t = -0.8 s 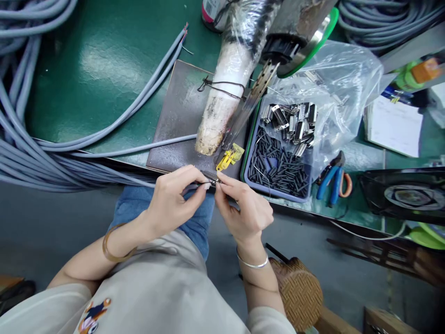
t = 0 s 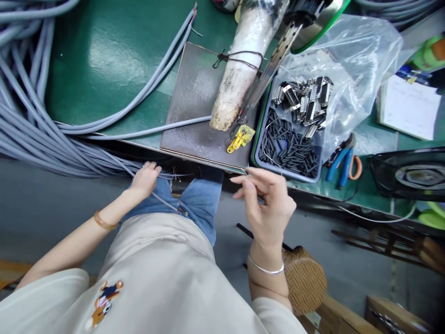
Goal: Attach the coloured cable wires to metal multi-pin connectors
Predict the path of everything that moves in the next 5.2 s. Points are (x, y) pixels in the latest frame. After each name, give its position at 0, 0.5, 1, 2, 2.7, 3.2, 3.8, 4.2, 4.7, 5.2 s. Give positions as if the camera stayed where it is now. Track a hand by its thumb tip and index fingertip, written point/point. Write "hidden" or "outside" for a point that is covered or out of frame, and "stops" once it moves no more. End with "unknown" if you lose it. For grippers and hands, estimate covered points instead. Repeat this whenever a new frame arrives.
grey cable with exposed coloured wires: hidden hidden (224, 175) (216, 163) (216, 168) (219, 171) (208, 159) (210, 167) (215, 169) (218, 173)
thin silver solder wire: (286, 174) (302, 195) (306, 175) (282, 163) (277, 162) (279, 164) (277, 162) (273, 158) (274, 158) (275, 162)
left hand: (154, 175)/(160, 174) (181, 168)/(180, 162) (227, 187)/(221, 187) (225, 165)/(211, 174) (227, 170)/(215, 180) (227, 174)/(217, 183) (216, 161)/(203, 174) (217, 166)/(205, 179) (228, 173)/(213, 177) (229, 176)/(216, 180)
right hand: (244, 183)/(243, 173) (256, 209)/(246, 204) (277, 187)/(266, 181) (229, 169)/(224, 172) (225, 167)/(221, 169) (227, 170)/(224, 173) (228, 165)/(224, 162) (217, 165)/(217, 166) (222, 167)/(222, 172) (223, 170)/(223, 175)

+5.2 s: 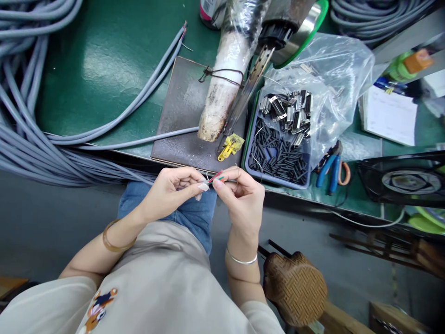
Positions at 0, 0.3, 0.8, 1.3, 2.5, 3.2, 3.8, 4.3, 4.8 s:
grey cable with exposed coloured wires: (207, 183) (198, 177) (203, 181) (205, 185) (206, 188) (208, 190) (205, 185) (203, 180) (207, 185)
thin silver solder wire: (261, 172) (255, 169) (260, 172) (261, 173) (266, 174) (277, 175) (267, 171) (270, 179) (265, 177)
left hand: (216, 187)/(205, 189) (202, 177)/(197, 187) (209, 185)/(200, 190) (209, 188)/(203, 195) (210, 193)/(204, 197) (208, 194)/(208, 199) (210, 185)/(205, 192) (211, 179)/(204, 184) (216, 189)/(207, 194)
right hand: (211, 180)/(212, 184) (203, 177)/(204, 182) (207, 179)/(206, 182) (209, 184)/(208, 185) (214, 186)/(211, 189) (215, 189)/(212, 191) (233, 178)/(225, 182) (220, 189)/(216, 175) (213, 183)/(208, 181)

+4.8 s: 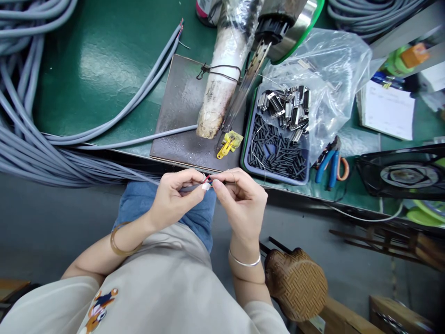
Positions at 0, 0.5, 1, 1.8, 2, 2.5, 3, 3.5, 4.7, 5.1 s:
grey cable with exposed coloured wires: (207, 182) (139, 201) (140, 200) (161, 210) (146, 215) (141, 214) (163, 200) (186, 190) (173, 169) (192, 182)
thin silver solder wire: (264, 173) (280, 164) (269, 171) (255, 180) (247, 178) (252, 180) (243, 180) (247, 182) (257, 175) (251, 175)
left hand: (216, 186)/(207, 191) (139, 198)/(138, 205) (144, 199)/(141, 206) (167, 209)/(165, 213) (143, 223)/(148, 222) (141, 219)/(144, 219) (166, 202)/(162, 201) (196, 200)/(185, 197) (179, 170)/(170, 174) (201, 185)/(184, 186)
right hand: (213, 180)/(208, 178) (255, 198)/(246, 183) unknown

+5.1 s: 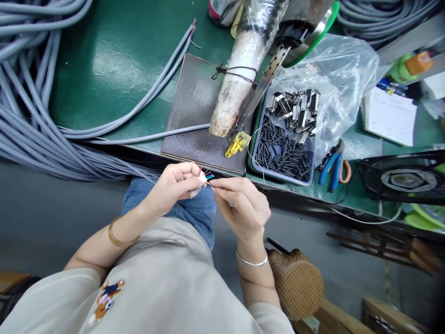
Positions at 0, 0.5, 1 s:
grey cable with exposed coloured wires: (204, 178) (213, 182) (202, 170)
left hand: (214, 181)/(196, 182) (214, 186)/(215, 186) (209, 171)/(204, 176)
right hand: (212, 189)/(212, 199) (220, 184)/(223, 191) (236, 180)/(235, 181)

